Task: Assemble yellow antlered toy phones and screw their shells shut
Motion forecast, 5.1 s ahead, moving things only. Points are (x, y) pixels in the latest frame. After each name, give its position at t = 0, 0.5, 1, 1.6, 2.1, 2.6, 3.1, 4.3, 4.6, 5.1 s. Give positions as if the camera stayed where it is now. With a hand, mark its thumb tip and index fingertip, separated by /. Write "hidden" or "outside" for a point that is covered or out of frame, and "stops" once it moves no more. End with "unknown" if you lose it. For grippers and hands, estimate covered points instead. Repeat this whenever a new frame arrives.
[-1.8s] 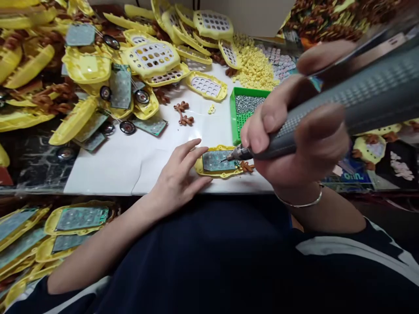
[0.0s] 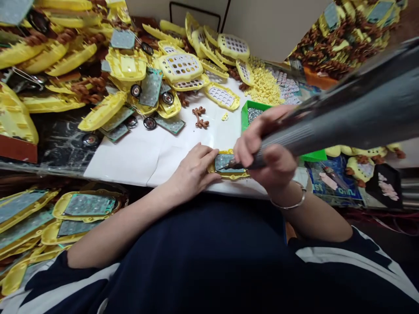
grey electric screwdriver: (347, 115) (385, 100) outside outside stops
yellow antlered back shell with circuit board: (229, 164) (215, 165) (222, 166) stops
yellow front shell with keypad holes: (222, 96) (222, 96) (222, 96) (230, 96) (226, 97) (231, 67) (195, 116) (195, 134) (197, 136) (196, 133)
white button keypad: hidden hidden hidden hidden hidden (287, 73) (243, 103) (216, 126) (208, 147) (209, 159)
left hand: (220, 173)/(223, 154) (198, 132)/(197, 127) (227, 168)/(222, 148) (223, 91)/(228, 90) (225, 98)/(229, 88) (241, 67)/(242, 64) (202, 98)/(208, 89) (173, 88)/(205, 99) (172, 99)/(204, 99) (171, 112)/(205, 98)
right hand: (267, 151)/(267, 124) outside unknown

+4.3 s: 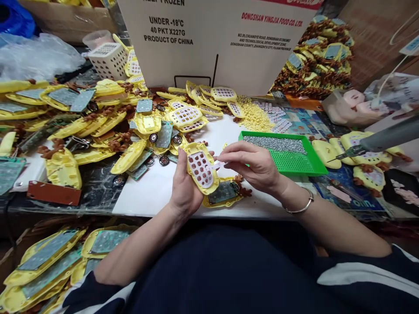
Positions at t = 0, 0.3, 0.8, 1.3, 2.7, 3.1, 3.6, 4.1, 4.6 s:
yellow antlered back shell with circuit board: (223, 192) (223, 192) (223, 192) (223, 192) (223, 192) (223, 192) (223, 192) (235, 191) (243, 179)
yellow front shell with keypad holes: (202, 168) (203, 170) (202, 170) (214, 182) (196, 168) (199, 173) (196, 177) (209, 199) (210, 189)
white button keypad: (217, 163) (213, 180) (215, 190) (212, 179) (197, 168) (198, 171) (196, 176) (209, 198) (210, 187)
left hand: (183, 141)/(206, 142) (184, 149)/(205, 143) (187, 165)/(206, 144) (192, 158)/(219, 151) (171, 153)/(201, 144) (174, 155)/(203, 149) (176, 155)/(201, 151) (196, 171)/(220, 179) (189, 167)/(216, 166)
right hand: (222, 166)/(214, 165) (229, 178)/(225, 183) (234, 190)/(230, 196) (219, 167)/(216, 171) (206, 187)/(203, 188) (211, 194)/(203, 193) (232, 214)/(235, 210) (244, 189)/(238, 192) (244, 182)/(239, 166)

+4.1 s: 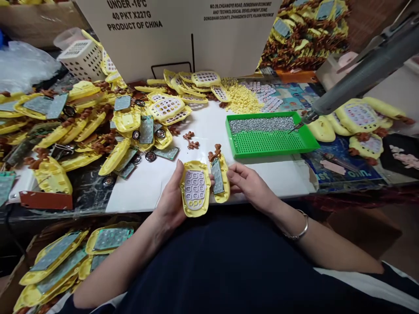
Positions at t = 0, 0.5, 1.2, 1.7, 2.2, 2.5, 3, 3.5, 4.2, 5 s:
yellow antlered back shell with circuit board: (219, 176) (224, 164) (197, 170) (198, 172) (201, 173) (193, 173) (206, 181) (215, 182) (213, 172) (212, 173)
yellow front shell with keypad holes: (195, 188) (195, 177) (194, 176) (195, 178) (198, 179) (194, 178) (207, 184) (215, 185) (211, 175) (212, 177)
white button keypad: (195, 187) (194, 176) hidden hidden hidden hidden hidden hidden hidden hidden
left hand: (179, 162)/(205, 166) (172, 158)/(197, 154) (175, 158)/(209, 156) (173, 159)/(207, 154) (174, 160)/(209, 155) (181, 168)/(201, 156) (201, 178)/(208, 164) (209, 178)/(214, 169) (207, 166)/(203, 162) (207, 179)/(205, 155)
right hand: (224, 173)/(224, 177) (222, 166)/(222, 151) (194, 190)/(195, 155) (196, 192)/(195, 154) (197, 192)/(196, 155) (193, 193)/(191, 157) (209, 169)/(212, 171) (217, 170)/(217, 172) (208, 190)/(216, 157) (212, 192)/(210, 155)

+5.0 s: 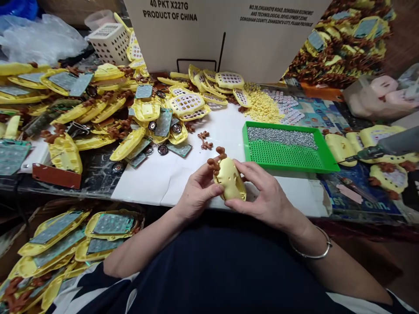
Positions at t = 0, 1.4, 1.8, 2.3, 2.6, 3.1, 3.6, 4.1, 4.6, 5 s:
yellow antlered back shell with circuit board: (230, 181) (240, 191) (241, 201) (241, 219) (247, 216) (249, 217) (247, 213) (248, 209) (241, 204) (234, 192)
yellow front shell with keypad holes: (228, 184) (240, 194) (240, 202) (238, 218) (243, 212) (245, 213) (245, 210) (246, 208) (240, 206) (234, 195)
left hand: (224, 186)/(223, 160) (238, 185)/(239, 181) (237, 191)/(238, 198) (241, 218)/(243, 211) (248, 227)/(250, 215) (249, 222)/(249, 219) (248, 224)/(248, 212) (238, 214)/(241, 209) (228, 206)/(230, 193) (223, 195)/(223, 178)
right hand: (224, 199)/(228, 161) (245, 177)/(244, 176) (242, 188)/(240, 184) (248, 209)/(245, 194) (243, 217)/(250, 215) (246, 212)/(250, 212) (247, 215)/(246, 210) (248, 210)/(247, 190) (245, 201)/(243, 189) (242, 190)/(241, 187)

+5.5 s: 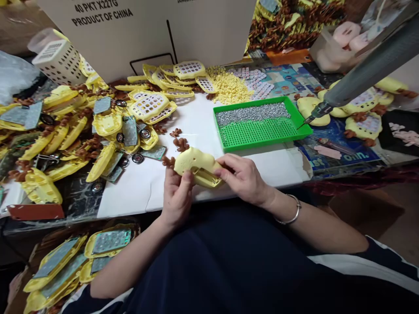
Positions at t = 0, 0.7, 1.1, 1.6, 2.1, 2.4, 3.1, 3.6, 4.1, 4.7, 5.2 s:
grey electric screwdriver: (373, 68) (373, 68) (373, 68) (373, 68) (373, 68) (373, 68) outside (326, 14) (282, 39) (281, 35) (271, 55)
yellow antlered back shell with circuit board: (198, 167) (211, 154) (208, 182) (205, 176) (206, 199) (204, 191) (211, 174) (212, 166) stops
yellow front shell with keypad holes: (198, 171) (209, 151) (207, 179) (205, 173) (205, 197) (204, 193) (211, 176) (212, 167) stops
left hand: (189, 168)/(184, 154) (204, 173)/(202, 162) (201, 190)/(209, 177) (203, 188)/(200, 163) (204, 181)/(219, 174) (211, 193)/(228, 177) (215, 158)/(219, 157) (217, 146)/(214, 149) (214, 146)/(211, 149) (213, 146)/(209, 146) (213, 148)/(208, 146)
right hand: (211, 167)/(214, 171) (224, 172)/(222, 163) (209, 188)/(206, 174) (214, 172)/(210, 165) (213, 202)/(205, 185) (302, 134)/(346, 101) (306, 44)/(298, 49) (260, 65)/(260, 60) (230, 74)/(228, 75) (241, 40)/(243, 56) (213, 81)/(212, 96)

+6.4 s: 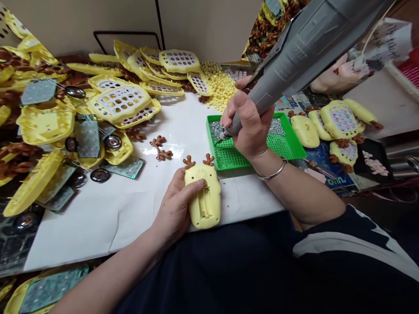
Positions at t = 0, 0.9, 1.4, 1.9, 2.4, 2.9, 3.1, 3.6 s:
grey electric screwdriver: (304, 52) hidden hidden hidden (358, 44) (329, 57) (330, 60) hidden
yellow antlered back shell with circuit board: (203, 195) (203, 197) (202, 199) (204, 201) (206, 225) (190, 183) (187, 181) (185, 179)
yellow front shell with keypad holes: (203, 198) (203, 200) (202, 202) (204, 204) (206, 228) (190, 185) (187, 184) (186, 183)
left hand: (208, 179)/(199, 171) (211, 180)/(202, 169) (208, 181)/(202, 169) (211, 181)/(204, 171) (212, 221)/(215, 202) (204, 185)/(195, 166) (198, 183)/(191, 165) (194, 178)/(187, 160)

